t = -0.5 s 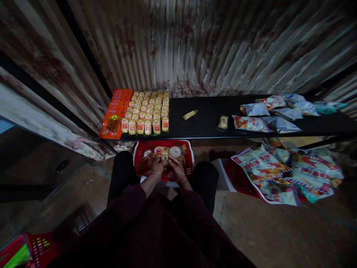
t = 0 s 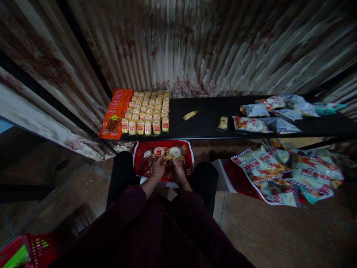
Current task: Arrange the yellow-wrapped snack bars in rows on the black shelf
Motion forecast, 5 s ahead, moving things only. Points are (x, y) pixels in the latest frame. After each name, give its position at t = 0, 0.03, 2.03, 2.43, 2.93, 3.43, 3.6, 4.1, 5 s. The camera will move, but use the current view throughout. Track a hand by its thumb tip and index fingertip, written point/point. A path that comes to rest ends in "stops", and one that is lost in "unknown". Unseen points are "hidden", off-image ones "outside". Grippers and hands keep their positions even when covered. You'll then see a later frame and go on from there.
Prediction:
yellow-wrapped snack bar with red label: (167, 158) (168, 158) (171, 160) (170, 158) (166, 157) (166, 154) (169, 152) (176, 149) (166, 127)
left hand: (164, 163)/(165, 156) (164, 163)/(165, 157) (170, 170)/(174, 165) (168, 169)/(170, 161) (168, 163)/(168, 161) (167, 161)/(168, 160) (168, 160)/(169, 156) (170, 159)/(174, 150) (164, 142)/(167, 131)

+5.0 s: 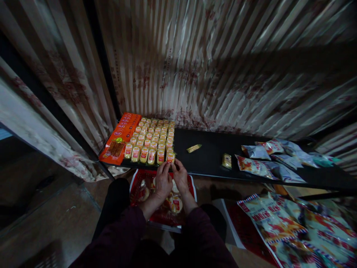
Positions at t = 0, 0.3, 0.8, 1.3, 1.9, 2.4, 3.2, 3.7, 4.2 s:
left hand: (167, 176)/(171, 163) (167, 175)/(171, 163) (167, 173)/(172, 162) (167, 173)/(171, 162) (167, 171)/(170, 160) (166, 170)/(169, 159) (161, 170)/(165, 158) (128, 141)/(130, 134) (120, 133)/(121, 130)
right hand: (172, 163)/(172, 159) (173, 163)/(173, 159) (174, 162)/(173, 158) (174, 160)/(176, 156) (174, 153)/(173, 149) (174, 153)/(176, 150) (177, 156)/(178, 149) (146, 139)/(145, 132) (129, 130)/(125, 130)

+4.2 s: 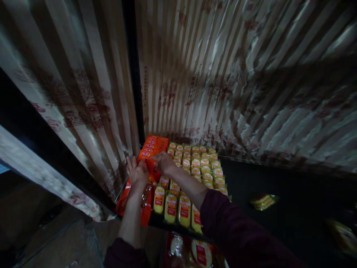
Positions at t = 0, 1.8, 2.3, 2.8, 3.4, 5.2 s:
left hand: (143, 167)/(143, 161) (149, 159)/(150, 153) (148, 159)/(148, 153) (148, 159)/(148, 154) (143, 160)/(142, 154) (153, 167)/(150, 158)

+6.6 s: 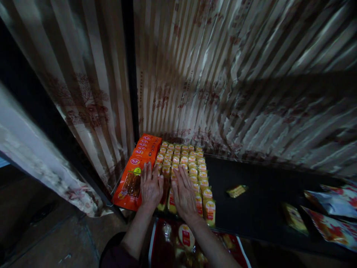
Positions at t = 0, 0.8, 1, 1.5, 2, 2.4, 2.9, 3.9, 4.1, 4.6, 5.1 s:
left hand: (159, 176)/(157, 165) (171, 167)/(167, 158) (172, 166)/(167, 156) (211, 234)/(215, 212) (215, 231)/(221, 212) (217, 220)/(219, 202) (211, 194)/(211, 177) (192, 159)/(189, 153) (187, 155)/(182, 150) (187, 158)/(183, 151) (193, 172)/(189, 161)
right hand: (175, 183)/(175, 169) (212, 181)/(210, 172) (227, 189)/(223, 180) (227, 204)/(221, 191) (228, 198)/(219, 186) (221, 181)/(209, 171) (224, 173)/(215, 165) (214, 159)/(208, 155) (213, 157)/(206, 153) (215, 159)/(208, 155) (223, 172)/(215, 165)

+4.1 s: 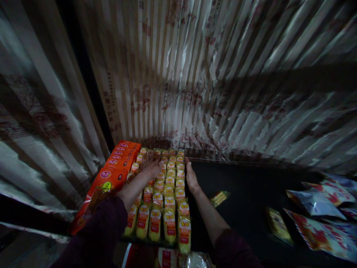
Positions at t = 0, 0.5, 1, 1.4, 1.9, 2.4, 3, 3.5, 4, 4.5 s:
left hand: (163, 161)/(160, 155) (162, 164)/(160, 157) (165, 182)/(163, 168) (140, 225)/(139, 203) (144, 219)/(139, 197) (144, 215)/(141, 196) stops
right hand: (190, 161)/(186, 157) (192, 164)/(188, 158) (198, 179)/(194, 170) (196, 218)/(200, 195) (176, 228)/(184, 203) (171, 224)/(180, 202) (171, 220)/(178, 201) (172, 217)/(177, 199) (172, 216)/(176, 198) (173, 218)/(181, 200)

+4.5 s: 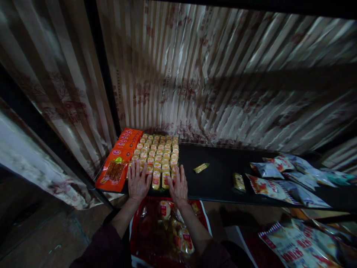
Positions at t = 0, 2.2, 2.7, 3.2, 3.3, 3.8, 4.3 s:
yellow-wrapped snack bar with red label: hidden (171, 242) (168, 240) (172, 235) (172, 234) (176, 231) (176, 222)
left hand: (149, 175)/(146, 163) (170, 249)/(171, 235) (169, 249)/(169, 238) (166, 241)/(166, 227) (167, 240)/(166, 227) (173, 240)/(172, 233) (171, 233)/(169, 223)

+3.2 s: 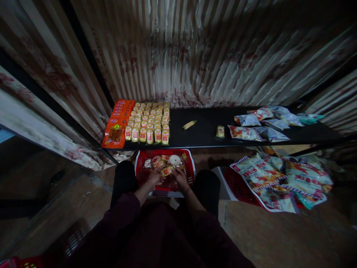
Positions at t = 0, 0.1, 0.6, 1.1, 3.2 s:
yellow-wrapped snack bar with red label: (166, 171) (166, 170) (168, 167) (167, 161) (157, 156)

